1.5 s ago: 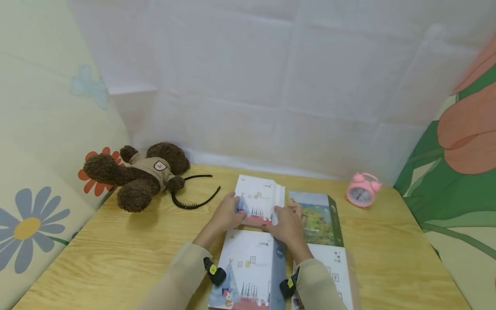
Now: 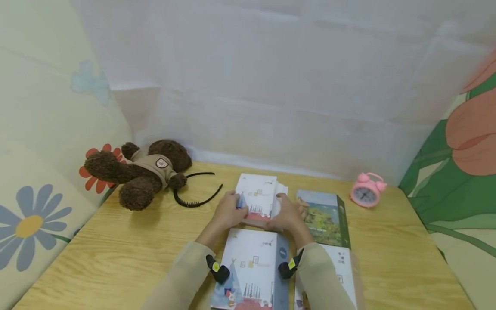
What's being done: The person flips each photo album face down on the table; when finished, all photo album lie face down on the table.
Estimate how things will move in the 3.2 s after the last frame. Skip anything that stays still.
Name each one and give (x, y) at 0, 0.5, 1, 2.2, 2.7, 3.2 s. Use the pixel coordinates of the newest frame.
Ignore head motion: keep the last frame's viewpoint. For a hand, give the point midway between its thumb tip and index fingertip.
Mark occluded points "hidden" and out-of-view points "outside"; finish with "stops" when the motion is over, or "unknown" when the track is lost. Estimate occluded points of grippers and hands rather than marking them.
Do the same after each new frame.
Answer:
small white photo album with pink and blue cover art: (258, 198) (259, 197) (264, 192) (266, 185) (262, 187) (259, 187)
left hand: (227, 201) (229, 204) (236, 199) (245, 197) (247, 182) (237, 178)
right hand: (254, 209) (249, 208) (256, 199) (247, 195) (242, 199) (244, 202)

